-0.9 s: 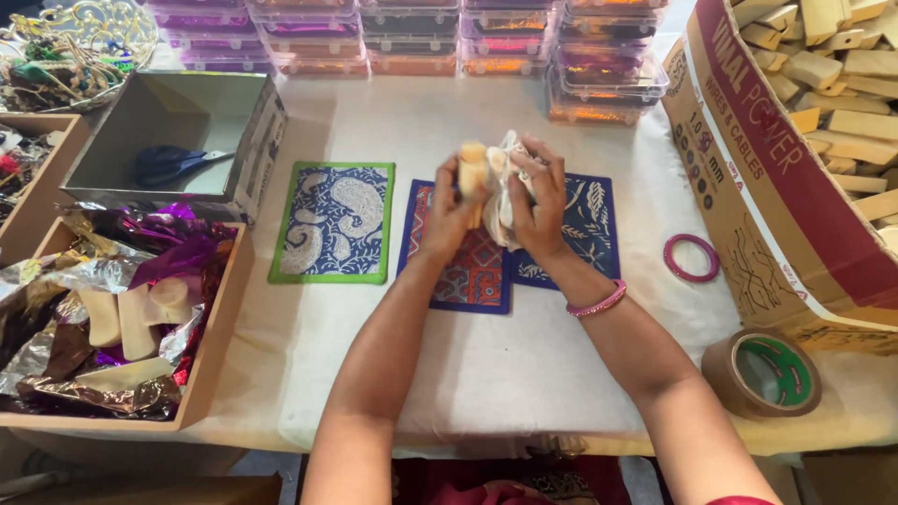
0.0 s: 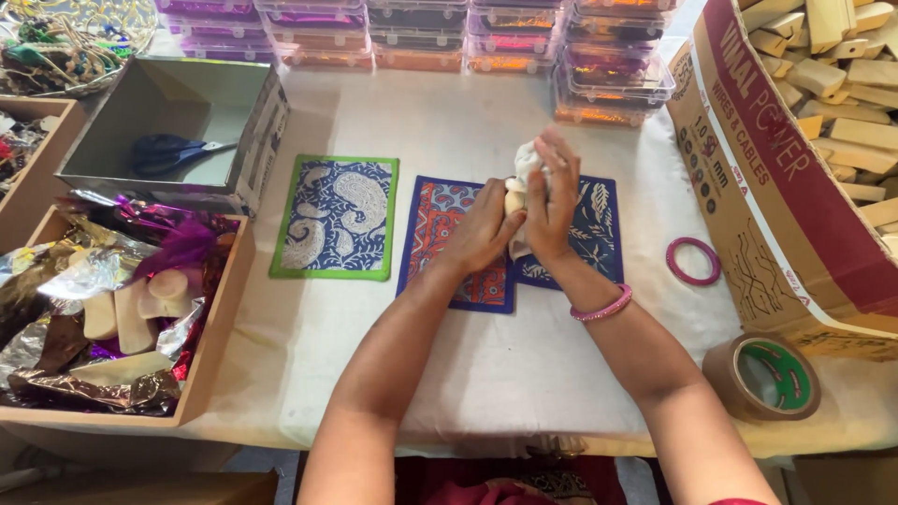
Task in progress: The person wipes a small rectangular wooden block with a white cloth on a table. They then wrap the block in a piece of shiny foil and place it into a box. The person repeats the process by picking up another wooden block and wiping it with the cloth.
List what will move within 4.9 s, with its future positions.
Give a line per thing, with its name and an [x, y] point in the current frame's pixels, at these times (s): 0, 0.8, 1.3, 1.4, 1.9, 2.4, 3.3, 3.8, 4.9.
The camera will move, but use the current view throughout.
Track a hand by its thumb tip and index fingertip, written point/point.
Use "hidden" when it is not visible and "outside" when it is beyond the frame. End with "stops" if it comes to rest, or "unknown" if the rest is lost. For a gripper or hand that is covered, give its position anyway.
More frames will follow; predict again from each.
small rectangular wooden block: [515, 202] [470, 174] [479, 177] [481, 178] [489, 181] [474, 187] [479, 164] [482, 151] [497, 210]
white cloth: [528, 168] [507, 201] [525, 159] [536, 162] [525, 166] [494, 162] [525, 163] [515, 174] [516, 176]
left hand: [523, 210]/[517, 184] [460, 163]/[450, 144] [491, 203]/[485, 185] [498, 206]/[490, 180] [499, 193]/[488, 161] [459, 168]/[475, 148] [467, 174]/[494, 159] [460, 172]/[472, 145] [496, 183]/[509, 163]
right hand: [535, 168]/[535, 141] [498, 182]/[503, 164] [496, 191]/[482, 163] [506, 183]/[495, 152] [509, 182]/[503, 157] [488, 188]/[510, 145] [483, 204]/[483, 170] [461, 222]/[459, 187] [523, 155]/[531, 124]

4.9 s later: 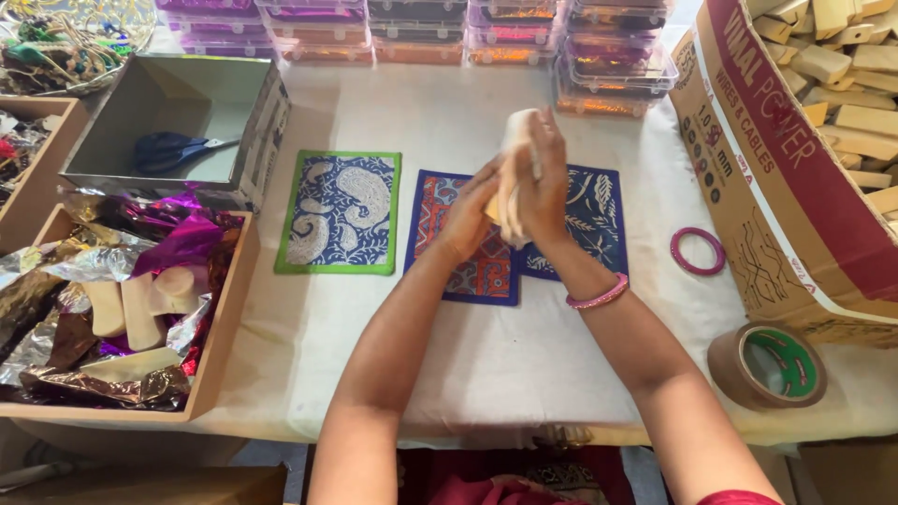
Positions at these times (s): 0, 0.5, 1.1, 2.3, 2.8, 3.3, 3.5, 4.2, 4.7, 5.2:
small rectangular wooden block: [497, 203] hidden hidden [484, 181] [438, 165] [499, 170] [499, 175] [501, 193] [493, 192] hidden
white cloth: [516, 168] [514, 190] [479, 199] [502, 221] [476, 225] [522, 204] [495, 204] [516, 195] [516, 209] [502, 192]
left hand: [496, 176]/[508, 155] [508, 202]/[506, 156] [467, 156]/[495, 143] [476, 161]/[493, 141] [427, 156]/[420, 132] [489, 182]/[481, 162] [483, 166]/[501, 161] [495, 175]/[514, 162] [494, 214]/[487, 149] [482, 203]/[462, 130]
right hand: [522, 147]/[531, 116] [519, 160]/[520, 137] [484, 191]/[486, 145] [498, 181]/[501, 141] [455, 229]/[453, 197] [526, 162]/[545, 144] [489, 196]/[499, 158] [532, 153]/[535, 122] [542, 145]/[543, 130] [488, 187]/[499, 162]

